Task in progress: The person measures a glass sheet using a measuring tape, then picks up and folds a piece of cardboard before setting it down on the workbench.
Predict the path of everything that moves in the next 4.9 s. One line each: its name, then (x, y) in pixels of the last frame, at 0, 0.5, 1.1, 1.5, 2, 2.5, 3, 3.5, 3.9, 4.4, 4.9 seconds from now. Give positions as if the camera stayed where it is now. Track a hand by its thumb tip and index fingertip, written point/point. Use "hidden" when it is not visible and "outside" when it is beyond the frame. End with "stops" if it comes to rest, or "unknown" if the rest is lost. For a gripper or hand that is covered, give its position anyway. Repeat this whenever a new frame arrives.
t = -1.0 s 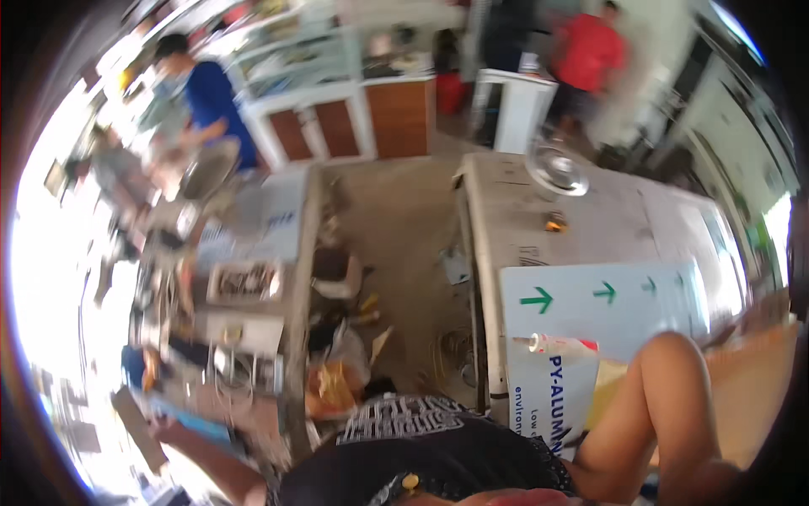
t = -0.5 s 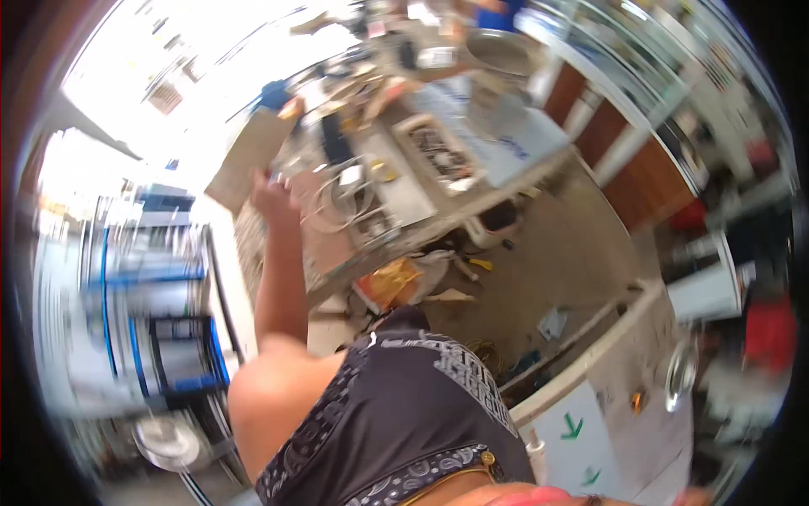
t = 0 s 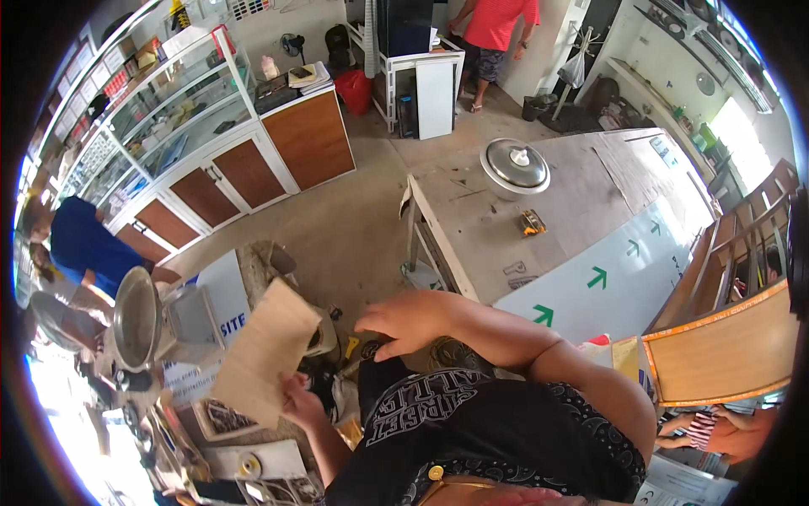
brown cardboard piece: (265, 352) (282, 175) (322, 87) (373, 65) (423, 70) (430, 90) (423, 96) (416, 127) (391, 154) (329, 202) (323, 241)
left hand: (281, 377)/(294, 379) (282, 196)/(280, 193) (321, 98)/(323, 96) (363, 76)/(364, 81) (417, 66)/(420, 69) (426, 82)/(424, 84) (421, 85)/(418, 91) (429, 94)/(420, 97) (400, 139)/(396, 144) (374, 196)/(372, 200) (368, 246)/(370, 252)
right hand: (377, 356)/(356, 325) (298, 190)/(289, 167) (324, 113)/(316, 90) (381, 62)/(389, 50) (425, 70)/(435, 62) (432, 94)/(442, 89) (428, 101)/(438, 96) (418, 130)/(431, 129) (389, 161)/(403, 159) (322, 213)/(335, 217) (311, 247)/(322, 255)

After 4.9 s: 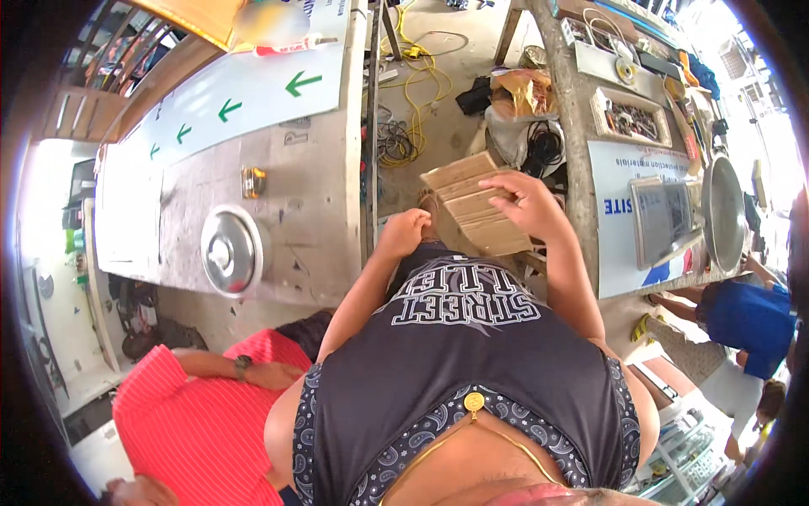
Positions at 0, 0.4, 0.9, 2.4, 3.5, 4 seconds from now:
brown cardboard piece: (477, 205) (507, 63) (454, 7) outside outside (726, 46)
left hand: (423, 216)/(424, 214) (448, 38)/(446, 30) (421, 5)/(421, 11) outside outside (722, 42)/(718, 41)
right hand: (495, 203)/(484, 184) (523, 52)/(512, 38) (516, 2)/outside outside outside/(686, 0) (703, 29)/(715, 42)

